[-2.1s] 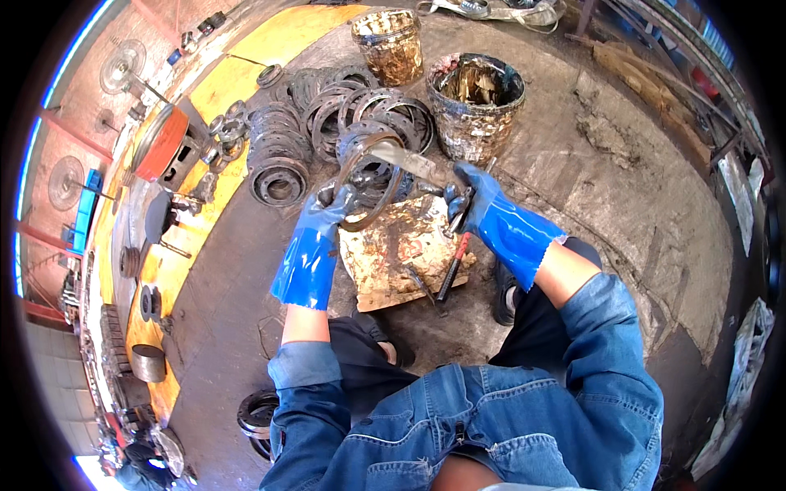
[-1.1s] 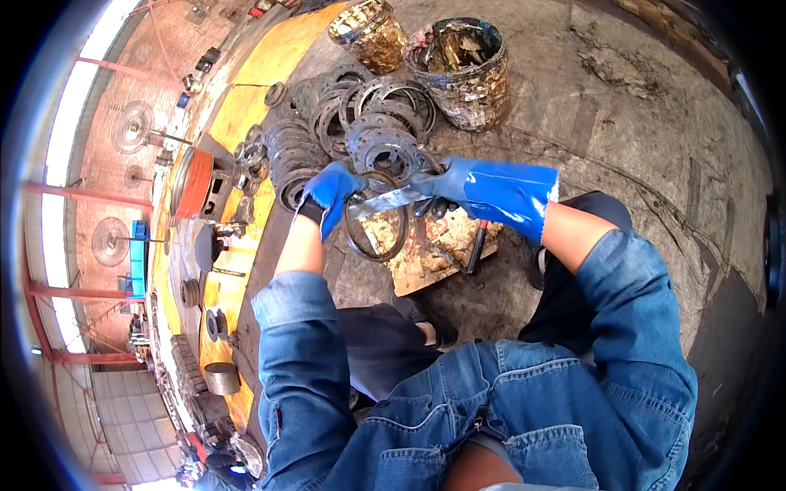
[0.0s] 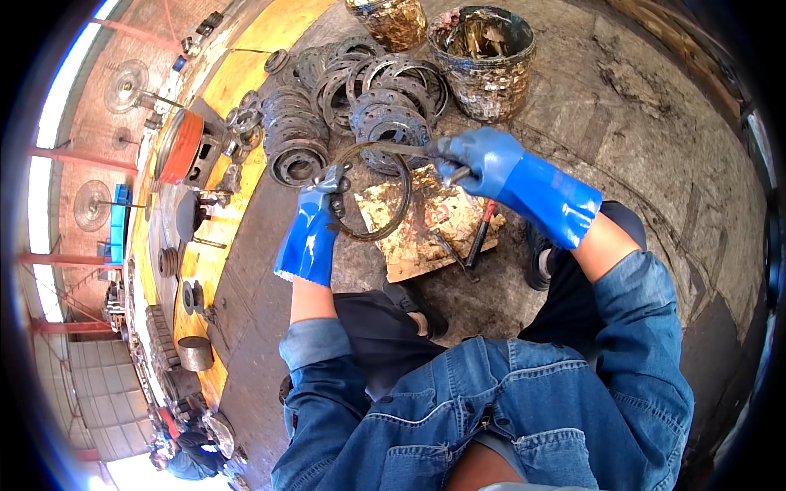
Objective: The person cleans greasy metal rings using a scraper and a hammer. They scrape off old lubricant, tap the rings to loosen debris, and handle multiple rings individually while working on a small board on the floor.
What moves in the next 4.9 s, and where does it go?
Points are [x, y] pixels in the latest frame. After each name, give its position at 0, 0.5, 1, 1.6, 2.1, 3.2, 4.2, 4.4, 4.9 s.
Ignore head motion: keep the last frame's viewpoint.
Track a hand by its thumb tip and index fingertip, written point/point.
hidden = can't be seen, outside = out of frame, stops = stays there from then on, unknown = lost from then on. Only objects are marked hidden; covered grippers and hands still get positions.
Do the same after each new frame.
thin greasy metal ring: [370, 191] [346, 179] [332, 172] [315, 158] [315, 160] [314, 163] [323, 159] [314, 171] [328, 162]
flat metal scraper blade: [405, 150] [421, 144] [421, 155] [408, 180] [416, 162] [407, 173] [399, 193] [419, 128] [487, 64]
short steel punch rod: [457, 176] [489, 132] [493, 149] [479, 189] [494, 182] [486, 194] [481, 201] [498, 163] [519, 132]
left hand: [336, 168]/[341, 169] [287, 174]/[303, 178] [275, 172]/[290, 189] [257, 180]/[276, 187] [262, 180]/[276, 165] [260, 180]/[276, 170] [269, 178]/[276, 165] [270, 177]/[282, 166] [333, 164]/[324, 165]
right hand: [448, 172]/[436, 150] [459, 142]/[469, 150] [459, 143]/[458, 149] [446, 168]/[436, 180] [464, 152]/[452, 168] [455, 164]/[443, 179] [452, 174]/[440, 185] [474, 120]/[456, 136] [502, 85]/[508, 76]

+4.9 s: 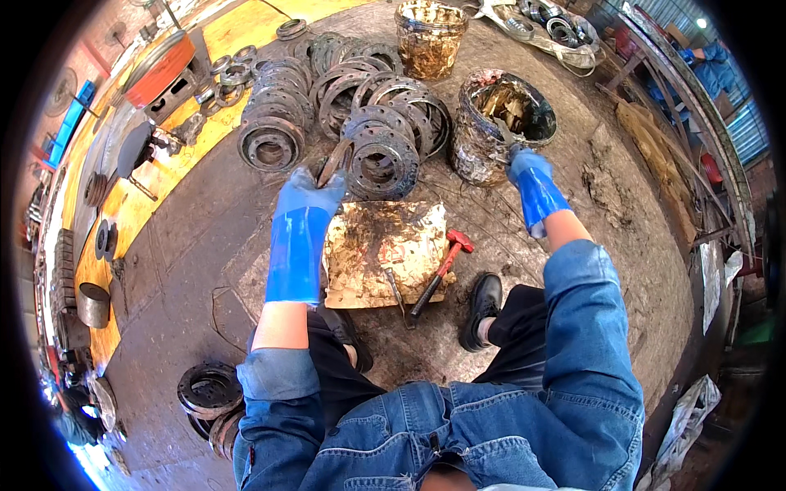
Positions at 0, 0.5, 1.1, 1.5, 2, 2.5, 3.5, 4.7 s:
thin greasy metal ring: [334, 166] [370, 183] [401, 201] [437, 183] [392, 186] [386, 198] [364, 143] [340, 145]
flat metal scraper blade: [507, 135] [489, 162] [418, 184] [439, 167] [463, 189] [417, 186] [405, 208] [402, 214]
short steel punch rod: [527, 216] [549, 197] [492, 240] [485, 235] [520, 227] [493, 223] [480, 235] [437, 235]
left hand: [341, 171]/[325, 166] [319, 156]/[327, 153] [347, 185]/[354, 186] [427, 213]/[424, 198] [378, 189]/[366, 178] [372, 189]/[362, 178] [321, 152]/[324, 145] [310, 149]/[309, 138]
right hand: [512, 160]/[520, 153] [527, 169]/[517, 176] [484, 190]/[476, 203] [486, 182]/[472, 190] [502, 191]/[485, 198] [466, 206]/[455, 209] [458, 208]/[448, 213] [421, 242]/[421, 244]

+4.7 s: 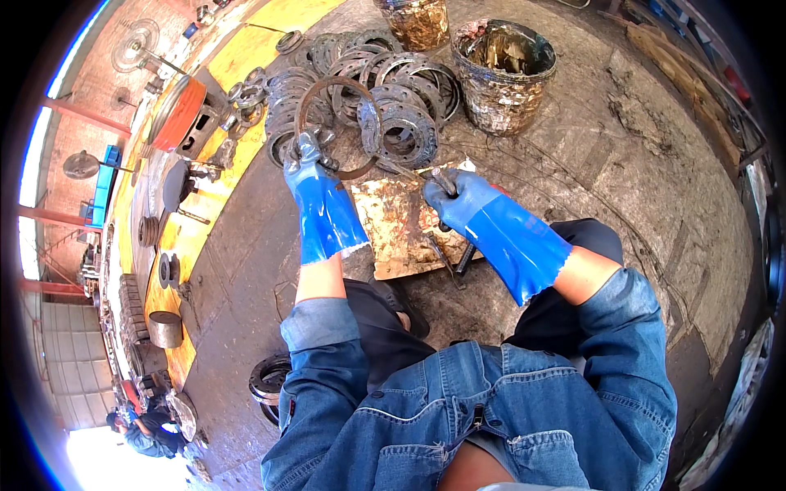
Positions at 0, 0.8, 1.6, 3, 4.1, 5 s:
thin greasy metal ring: [338, 128] [343, 135] [357, 165] [391, 215] [370, 164] [370, 173]
flat metal scraper blade: [405, 172] [415, 155] [425, 144] [409, 181] [376, 179] [381, 181]
short steel punch rod: [443, 184] [441, 208] hidden [491, 242] [424, 238] [461, 192]
left hand: [313, 138]/[310, 130] [297, 150]/[299, 142] [298, 162]/[312, 154] [325, 168]/[340, 177] [300, 150]/[346, 143] [289, 150]/[340, 139]
right hand: [427, 193]/[432, 196] [445, 207]/[448, 176] [492, 181]/[458, 154] [489, 198]/[449, 183] [432, 223]/[404, 190] [428, 202]/[425, 196]

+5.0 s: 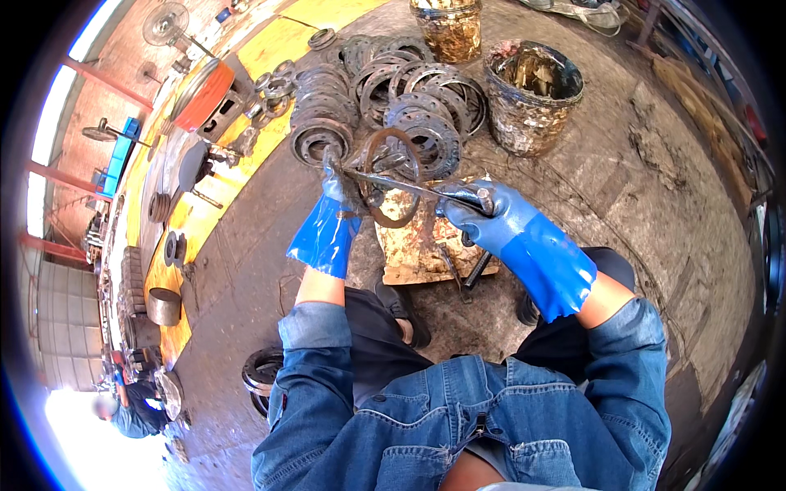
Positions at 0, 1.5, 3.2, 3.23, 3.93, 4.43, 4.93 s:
thin greasy metal ring: [392, 178] [400, 185] [389, 164] [396, 163] [379, 154] stops
flat metal scraper blade: [405, 187] [418, 158] [457, 158] [465, 155] [435, 204] [445, 197] [435, 209]
short steel punch rod: [481, 206] [492, 166] [480, 188] [490, 181] [482, 241] [495, 231] [494, 219]
left hand: [315, 146]/[365, 141] [336, 150]/[378, 145] [346, 144]/[368, 143] [353, 144]/[373, 144] [324, 144]/[338, 139] [329, 147]/[340, 143] [334, 147]/[342, 143]
right hand: [450, 213]/[447, 206] [456, 175]/[455, 173] [485, 189]/[480, 163] [486, 186]/[481, 160] [473, 241]/[467, 216] [481, 226]/[466, 199] [474, 232]/[470, 225]

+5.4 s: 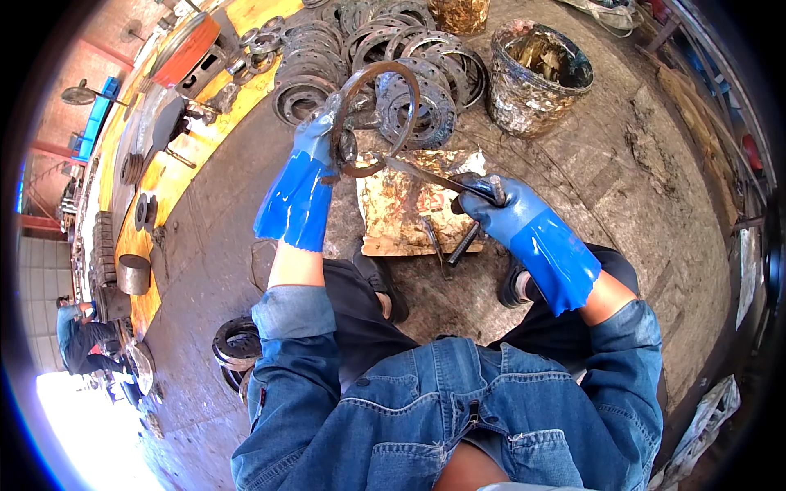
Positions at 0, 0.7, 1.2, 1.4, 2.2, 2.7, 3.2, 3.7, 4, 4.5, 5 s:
thin greasy metal ring: [376, 119] [375, 119] [387, 124] [386, 126] [386, 132] [390, 140] [372, 135] [404, 129] [394, 123] [461, 124] outside
flat metal scraper blade: [432, 178] [438, 174] [447, 175] [449, 165] [444, 140] [446, 129] [565, 89] [610, 137] [529, 118] [472, 104] outside
short steel punch rod: [496, 191] [499, 189] [490, 186] [481, 192] [475, 219] hidden hidden hidden [586, 168] [545, 154] outside
left hand: [328, 106]/[342, 100] [320, 113]/[344, 102] [346, 108]/[352, 101] [347, 112]/[352, 104] [350, 102]/[360, 107] [351, 105]/[364, 106] [375, 109]/[369, 111] [402, 115]/[391, 118] [388, 118]/[383, 118] [420, 137]/[413, 126] [432, 118]/[433, 111]
right hand: [477, 209]/[476, 208] [476, 208]/[473, 204] [471, 198]/[470, 189] [470, 197]/[466, 173] [495, 186]/[476, 154] [507, 172]/[483, 141] [586, 99]/[581, 103] [623, 131]/[618, 130] [582, 132]/[575, 137] [534, 116]/[535, 125] outside

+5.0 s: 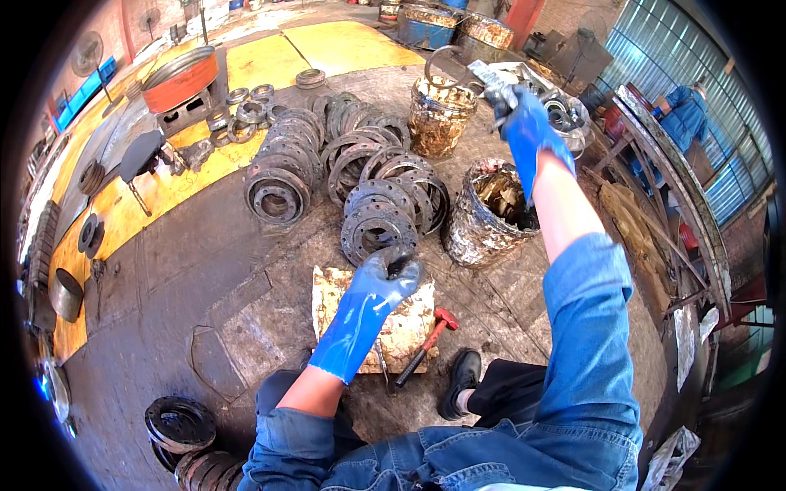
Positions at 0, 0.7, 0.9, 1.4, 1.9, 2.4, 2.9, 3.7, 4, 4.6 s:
flat metal scraper blade: [491, 81] [426, 282] [406, 281] [385, 301] [411, 253] [374, 287] [378, 295] [429, 275] [402, 290] [399, 283]
short steel punch rod: [505, 113] [504, 323] [459, 356] [458, 360] [444, 345] [433, 383] [444, 388] [460, 347] [457, 370] [450, 361]
left hand: [416, 265]/[413, 255] [352, 224]/[397, 221] [352, 231]/[399, 227] [324, 222]/[378, 209] [316, 224]/[373, 206] [287, 223]/[352, 195] [282, 218]/[339, 191] [295, 213]/[347, 188] [302, 214]/[358, 190] [326, 216]/[374, 200]
right hand: [513, 86]/[504, 85] [467, 314]/[452, 292] [440, 338]/[433, 309] [423, 352]/[404, 331] [436, 321]/[433, 290] [421, 348]/[410, 318] [434, 349]/[425, 318] [444, 335]/[446, 309] [436, 352]/[439, 323] [430, 351]/[434, 320]

